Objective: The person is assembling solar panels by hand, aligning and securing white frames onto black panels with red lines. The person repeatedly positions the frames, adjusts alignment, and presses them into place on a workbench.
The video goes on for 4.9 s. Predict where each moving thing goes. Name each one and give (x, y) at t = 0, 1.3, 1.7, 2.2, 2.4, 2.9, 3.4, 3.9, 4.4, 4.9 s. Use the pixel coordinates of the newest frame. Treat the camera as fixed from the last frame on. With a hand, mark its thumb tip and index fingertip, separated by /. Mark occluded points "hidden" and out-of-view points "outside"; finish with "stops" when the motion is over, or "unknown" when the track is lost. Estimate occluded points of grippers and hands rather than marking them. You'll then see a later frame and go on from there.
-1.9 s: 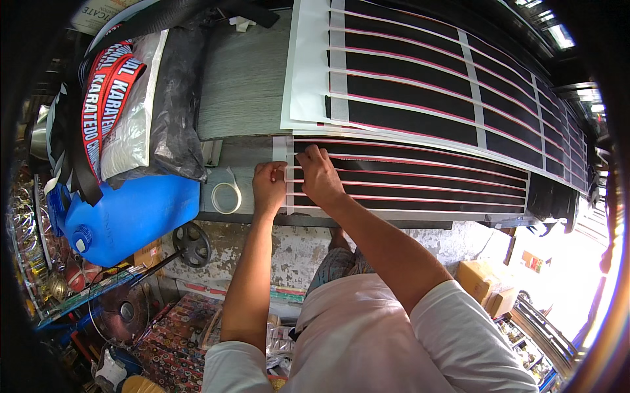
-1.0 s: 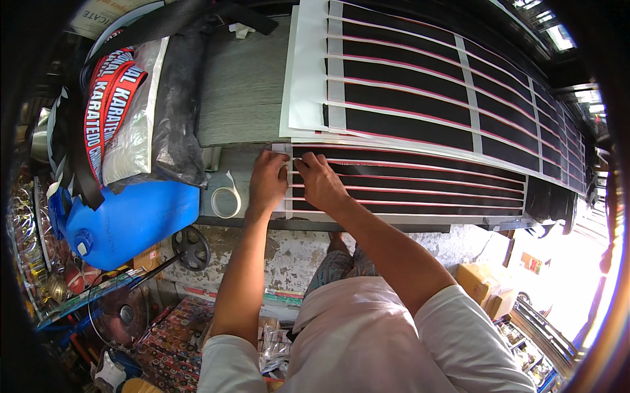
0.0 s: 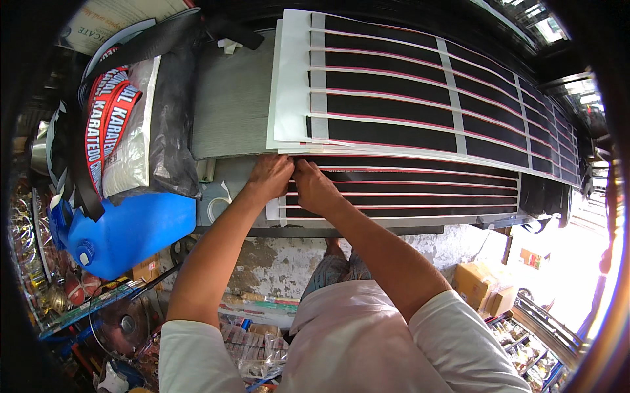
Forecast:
white sheet with black, red-edged strips: (408, 191) (402, 191) (408, 188) (408, 187) (406, 186) (421, 187) stops
left hand: (280, 180)/(283, 165) (275, 196)/(279, 177) (274, 196)/(277, 173) (267, 200)/(268, 171) (264, 200)/(266, 174) (265, 197)/(265, 177) stops
right hand: (301, 188)/(294, 178) (339, 178)/(346, 172) (381, 170)/(387, 169) (389, 171)/(395, 169) (404, 172)/(410, 172) (482, 180)/(488, 182) (504, 179)/(506, 179) (501, 182)/(504, 181) (500, 181)/(503, 180) (509, 183)/(513, 175)

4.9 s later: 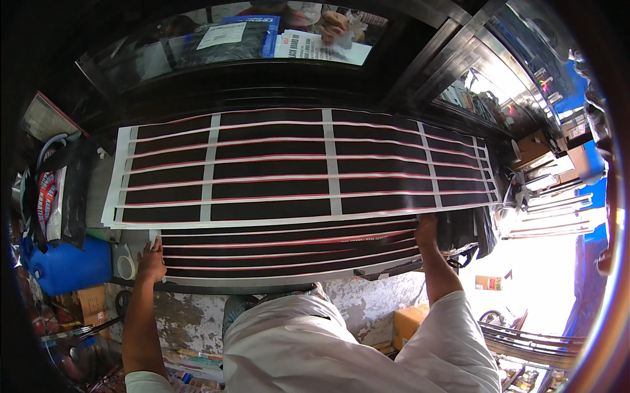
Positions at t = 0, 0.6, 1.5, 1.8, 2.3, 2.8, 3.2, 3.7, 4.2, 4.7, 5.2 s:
white sheet with black, red-edged strips: (291, 249) (279, 246) (249, 252) (245, 256) (243, 257) (245, 257) (244, 256) (244, 256) (245, 255) (252, 256) (250, 256)
left hand: (160, 262)/(158, 244) (160, 263)/(165, 245) (161, 237)/(164, 227) (162, 238)/(164, 228) (164, 238)/(164, 229) (163, 239)/(164, 230) (162, 239)/(164, 229) (161, 239)/(163, 228) (161, 231)/(162, 226) (167, 228)/(165, 223) (166, 228)/(164, 222)
right hand: (416, 223)/(419, 214) (378, 250)/(377, 246) (175, 252)/(172, 239) (174, 249)/(171, 237) (176, 251)/(172, 236) stops

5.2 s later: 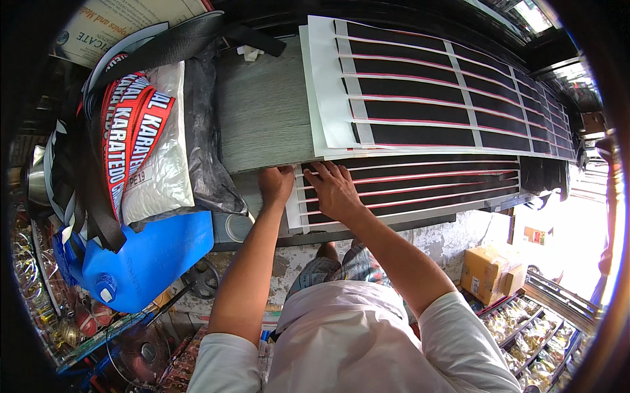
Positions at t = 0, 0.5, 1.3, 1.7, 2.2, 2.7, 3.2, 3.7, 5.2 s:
left hand: (291, 165)/(286, 160) (291, 171)/(292, 164) (292, 161)/(286, 157) (295, 164)/(291, 162) (296, 174)/(296, 163) (300, 171)/(300, 160) (302, 171)/(300, 160) (291, 166)/(290, 159) (280, 159)/(278, 153)
right hand: (321, 191)/(309, 171) (322, 193)/(309, 172) (322, 192)/(307, 171) (323, 191)/(310, 172) (318, 191)/(308, 170) (320, 191)/(308, 171) (320, 193)/(308, 172) (321, 194)/(307, 171) (304, 165)/(303, 155)

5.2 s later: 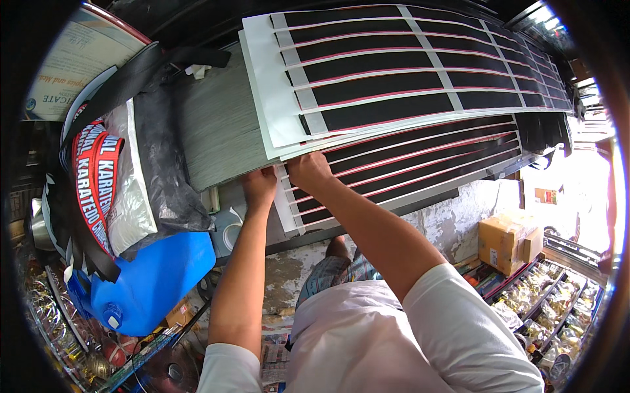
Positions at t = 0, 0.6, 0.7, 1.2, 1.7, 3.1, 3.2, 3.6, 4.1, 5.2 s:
left hand: (270, 162)/(267, 156) (276, 151)/(272, 142) (277, 151)/(272, 142) (279, 158)/(275, 148) (279, 152)/(276, 139) (280, 179)/(282, 175) (281, 179)/(283, 175) (286, 179)/(286, 175) (286, 181)/(286, 177) (273, 159)/(273, 146)
right hand: (294, 164)/(291, 155) (292, 158)/(290, 142) (292, 157)/(290, 141) (296, 159)/(294, 150) (296, 173)/(292, 162) (303, 176)/(293, 164) (303, 177)/(294, 164) (303, 177)/(294, 161) (304, 179)/(294, 163) (304, 173)/(293, 161)

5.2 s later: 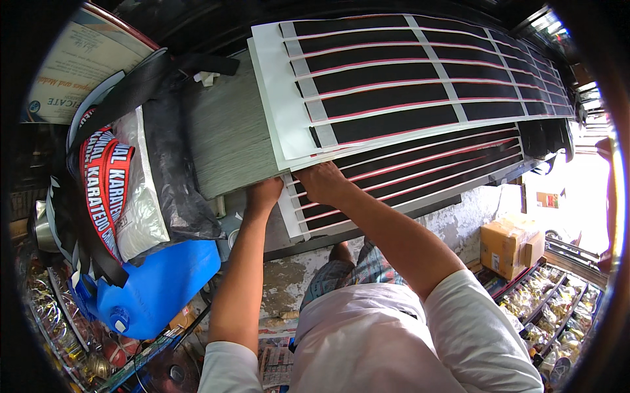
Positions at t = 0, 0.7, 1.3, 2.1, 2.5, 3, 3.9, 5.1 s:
left hand: (275, 167)/(274, 154) (283, 156)/(280, 147) (280, 158)/(272, 148) (279, 175)/(275, 168) (284, 170)/(274, 159) (284, 168)/(275, 157) (280, 168)/(260, 160) (279, 163)/(270, 157)
right hand: (305, 180)/(294, 169) (305, 177)/(294, 165) (304, 178)/(293, 164) (311, 186)/(297, 170) (310, 184)/(297, 170) (314, 182)/(300, 168) (375, 252)/(366, 234) (385, 252)/(379, 235)

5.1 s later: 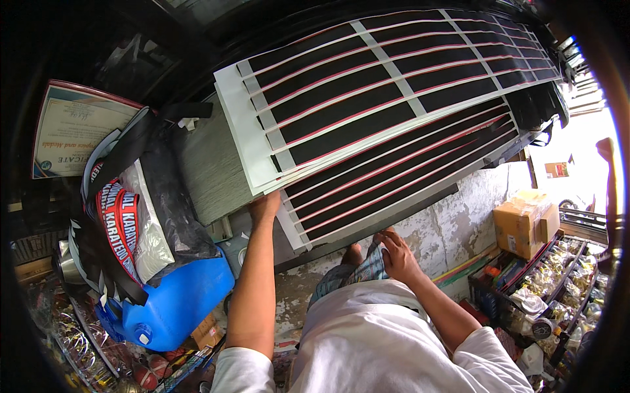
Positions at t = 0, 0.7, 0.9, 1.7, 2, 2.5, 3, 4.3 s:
left hand: (274, 183)/(266, 178) (276, 183)/(259, 177) (276, 182)/(262, 175) (279, 191)/(265, 175) (281, 186)/(270, 171) (287, 209)/(275, 206) (304, 242)/(290, 238) (298, 242)/(297, 246)
right hand: (388, 252)/(379, 237) (394, 249)/(389, 232) (398, 250)/(392, 234) (400, 251)/(395, 235) (402, 252)/(397, 236) (400, 249)/(396, 234) (389, 242)/(382, 228) (315, 253)/(310, 244)

